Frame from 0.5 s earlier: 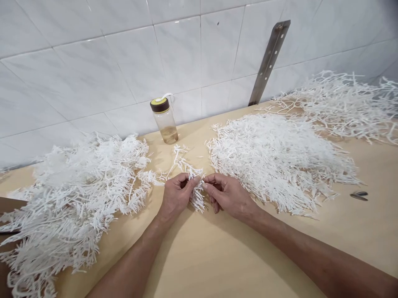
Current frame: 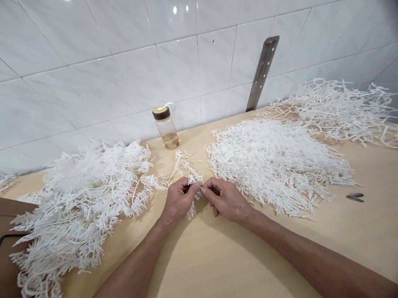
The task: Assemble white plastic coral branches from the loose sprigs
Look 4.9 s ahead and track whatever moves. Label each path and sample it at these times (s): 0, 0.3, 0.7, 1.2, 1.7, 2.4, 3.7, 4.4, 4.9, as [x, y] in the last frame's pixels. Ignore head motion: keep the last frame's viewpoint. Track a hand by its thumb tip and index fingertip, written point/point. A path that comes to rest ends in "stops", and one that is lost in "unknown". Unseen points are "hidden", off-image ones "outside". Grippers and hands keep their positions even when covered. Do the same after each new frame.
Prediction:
left hand: [199, 182]/[191, 193] [198, 183]/[187, 194] [196, 179]/[192, 190] [198, 179]/[195, 190] [200, 183]/[192, 194] [198, 182]/[190, 192] [201, 182]/[193, 193] [198, 182]/[192, 192] [205, 188]/[197, 198]
right hand: [203, 190]/[205, 196] [202, 195]/[203, 201] [209, 185]/[209, 189] [235, 163]/[233, 162] [202, 190]/[203, 195] [204, 194]/[206, 202] [202, 191]/[204, 197] [217, 175]/[217, 178] [227, 166]/[225, 163]

